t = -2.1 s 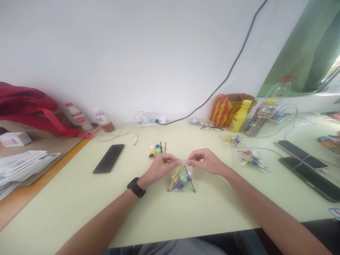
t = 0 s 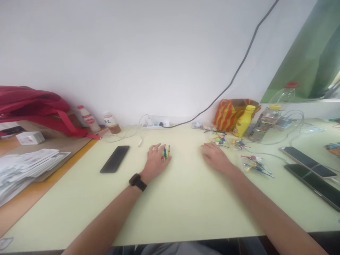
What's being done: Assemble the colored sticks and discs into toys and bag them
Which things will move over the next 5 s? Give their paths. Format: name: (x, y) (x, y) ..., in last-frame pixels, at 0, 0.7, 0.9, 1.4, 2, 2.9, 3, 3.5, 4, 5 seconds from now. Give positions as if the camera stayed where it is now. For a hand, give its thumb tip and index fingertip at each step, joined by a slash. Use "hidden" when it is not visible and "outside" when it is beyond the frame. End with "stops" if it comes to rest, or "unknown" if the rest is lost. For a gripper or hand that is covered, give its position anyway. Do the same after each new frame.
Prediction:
white disc: hidden hidden hidden hidden hidden (175, 157) (174, 157) (179, 163) (180, 163) (186, 171)
white stick: hidden (185, 178) (185, 178) hidden hidden (196, 162) (197, 160) (198, 185) (190, 161) (189, 159)
black disc: (171, 168) (171, 168) (171, 168) (171, 168) (171, 168) (171, 168) (171, 168) (171, 168) (171, 168) (175, 160)
black stick: hidden (187, 181) (187, 181) (191, 167) (201, 161) (199, 157) (201, 156) (195, 145) stops
blue disc: (169, 153) (189, 165) (191, 149) stops
red disc: (166, 160) (182, 170) (182, 170) (182, 166) (182, 164) (186, 158) stops
green disc: (165, 154) (182, 164) (182, 162) (182, 162) (181, 159) (180, 157) (180, 156) (182, 159) (185, 156) (185, 156)
blue stick: (165, 150) (191, 169) (190, 170) (191, 164) (195, 164) (198, 161) (198, 158) (195, 148) stops
red stick: (169, 151) (198, 178) (195, 149) stops
left hand: (169, 156)/(167, 146) (185, 173)/(190, 159) (183, 173)/(185, 157) (182, 168)/(185, 160) (179, 164)/(183, 158) (183, 171)/(186, 162) (181, 167)/(185, 160) (181, 165)/(186, 157) (180, 168)/(184, 161) (177, 166)/(182, 161)
right hand: (205, 155)/(201, 148) (189, 173)/(184, 155) (191, 167)/(185, 155) (196, 161)/(192, 162) (203, 162)/(198, 163) (205, 162)/(204, 163) (206, 160)/(205, 161) (201, 186)/(200, 185) (190, 161)/(190, 161) (195, 158)/(192, 160)

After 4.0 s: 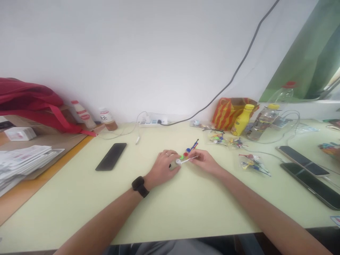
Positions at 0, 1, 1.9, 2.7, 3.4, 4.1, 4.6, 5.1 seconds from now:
white disc: (178, 161) (185, 170) (181, 165) (183, 171) (182, 172) (182, 168) stops
white stick: (189, 159) (188, 158) (176, 166) (184, 170) (184, 172) (183, 172) (184, 172) (182, 169)
black disc: (170, 166) (173, 159) (178, 155) stops
left hand: (179, 167)/(183, 159) (175, 165)/(181, 160) (185, 171)/(185, 166) (184, 175)/(186, 172) (183, 175)/(184, 175) (182, 168)/(183, 165) stops
right hand: (188, 160)/(189, 160) (194, 157)/(191, 158) (186, 167)/(183, 159) (188, 172)/(186, 169) (188, 170)/(186, 169) (194, 166)/(188, 161) (194, 164)/(191, 171) (194, 161)/(191, 171)

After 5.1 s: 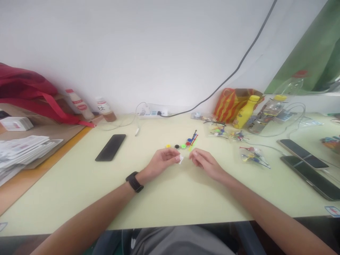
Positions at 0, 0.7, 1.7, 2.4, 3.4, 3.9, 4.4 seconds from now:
white disc: (181, 158) (181, 157) (183, 160) (183, 161) (183, 160) (185, 163) (185, 175)
white stick: (182, 160) (182, 158) (184, 164) (184, 161) (185, 162) (186, 167) (187, 179)
left hand: (181, 159)/(181, 156) (180, 158)/(180, 155) (183, 162)/(183, 160) (183, 162)/(186, 160) (183, 162)/(183, 160) (185, 167)/(186, 162) (185, 168)/(185, 164)
right hand: (194, 153)/(190, 162) (192, 154)/(195, 170) (187, 165)/(187, 146) (185, 163)/(186, 158) (185, 164)/(189, 163) (185, 165)/(187, 165) (185, 168)/(184, 166)

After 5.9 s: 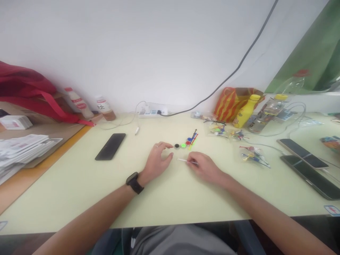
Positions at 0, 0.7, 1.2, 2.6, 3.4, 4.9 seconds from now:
white stick: (187, 161) (215, 146) (223, 151) stops
black disc: (177, 145) (176, 146) hidden hidden (181, 161) (181, 160)
blue stick: (193, 138) (193, 138) (193, 138) (197, 144) (195, 142) hidden
red stick: (194, 140) (194, 140) (194, 140) (194, 140) (191, 145) (191, 145)
yellow stick: (191, 147) (191, 147) hidden (184, 151) (174, 148) (174, 148)
left hand: (171, 154)/(173, 149) (174, 160)/(179, 148) (177, 163)/(184, 150) (177, 164)/(183, 158) (181, 166)/(187, 161) (181, 167)/(187, 158)
right hand: (190, 163)/(191, 166) (220, 149)/(219, 147) (191, 161)/(188, 148) (199, 150)/(196, 149) (202, 145)/(197, 147) (198, 148)/(195, 139)

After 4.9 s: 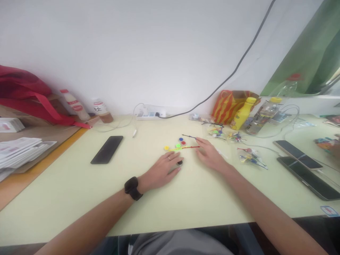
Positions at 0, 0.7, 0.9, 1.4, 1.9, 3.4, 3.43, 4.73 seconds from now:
black disc: (180, 162) (180, 162) (180, 162) (180, 162) (180, 162) (178, 169) stops
black stick: (189, 137) (189, 137) (190, 139) (188, 141) (189, 144) (188, 161) (187, 163) (181, 166)
left hand: (180, 169)/(186, 161) (181, 169)/(186, 160) (181, 169)/(186, 160) (181, 169)/(186, 161) (180, 169)/(186, 160) (181, 173)/(182, 170) (181, 174)/(182, 171) (183, 179)/(184, 168)
right hand: (197, 150)/(194, 141) (196, 150)/(192, 145) (195, 149)/(192, 148) (194, 152)/(190, 145) (193, 151)/(189, 146) (193, 159)/(191, 160) (195, 157)/(194, 159) unknown

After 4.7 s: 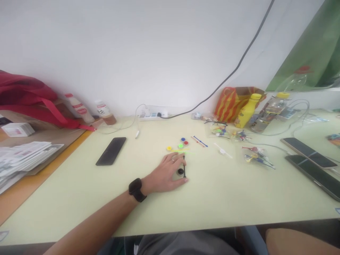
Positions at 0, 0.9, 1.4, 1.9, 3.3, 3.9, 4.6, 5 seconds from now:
black disc: (181, 171) (182, 167) (181, 166) (181, 162) (184, 162) stops
black stick: (184, 166) (186, 165) (186, 165) (186, 165) (186, 165) (181, 160) (184, 158) (185, 159)
left hand: (186, 180)/(187, 169) (183, 172)/(188, 166) (182, 169)/(188, 164) (180, 166)/(183, 158) (184, 168)/(187, 165) (178, 162)/(184, 159) (179, 165)/(186, 161) (179, 166)/(185, 160)

